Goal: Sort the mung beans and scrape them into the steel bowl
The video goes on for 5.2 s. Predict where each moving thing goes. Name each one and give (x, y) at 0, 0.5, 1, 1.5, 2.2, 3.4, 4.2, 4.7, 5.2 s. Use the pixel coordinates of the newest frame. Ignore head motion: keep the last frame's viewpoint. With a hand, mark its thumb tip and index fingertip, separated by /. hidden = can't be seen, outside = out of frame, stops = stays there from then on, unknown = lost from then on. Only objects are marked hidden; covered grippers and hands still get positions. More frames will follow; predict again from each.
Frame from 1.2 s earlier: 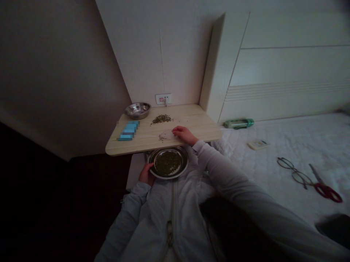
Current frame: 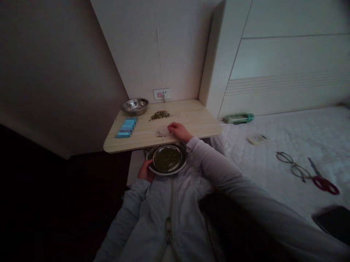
clear plastic scraper: (163, 131) (163, 133) (163, 134) (160, 136) (161, 136) (163, 132) (161, 136) stops

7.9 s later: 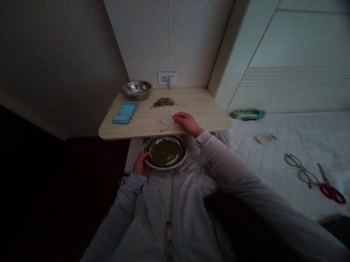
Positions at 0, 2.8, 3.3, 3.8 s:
steel bowl with mung beans: (165, 152) hidden (158, 160) (149, 164)
clear plastic scraper: (167, 121) (186, 118) (187, 124) (189, 120)
right hand: (173, 118)/(173, 119) (193, 117)/(194, 118) (196, 122)/(196, 123) (196, 120)/(197, 121)

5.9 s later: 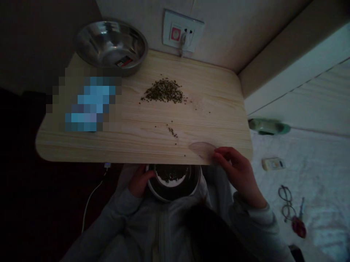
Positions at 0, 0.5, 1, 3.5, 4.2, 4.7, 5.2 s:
steel bowl with mung beans: (173, 180) (162, 180) stops
clear plastic scraper: (203, 151) (193, 148) (189, 147) (188, 145) (181, 155) (178, 149) (197, 136)
left hand: (155, 172)/(158, 163) (146, 181)/(146, 172) (143, 183)/(142, 176) (142, 176)/(143, 168) (141, 175)/(141, 176) (142, 174)/(141, 172) (143, 169)/(145, 167)
right hand: (217, 156)/(214, 153) (207, 154)/(205, 151) (202, 153)/(200, 151) (201, 152)/(200, 149) (195, 162)/(193, 159) (190, 158)/(189, 155) (206, 142)/(207, 141)

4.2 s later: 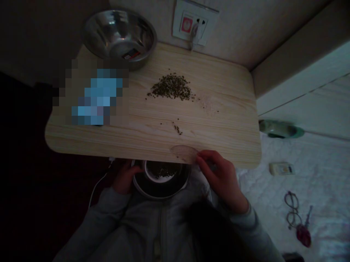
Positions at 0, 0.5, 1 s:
clear plastic scraper: (185, 154) (182, 148) (202, 135)
left hand: (144, 171)/(144, 172) (145, 170)/(144, 168) (146, 165)/(148, 163)
right hand: (199, 162)/(197, 159) (194, 158)/(193, 154) (212, 142)/(213, 142)

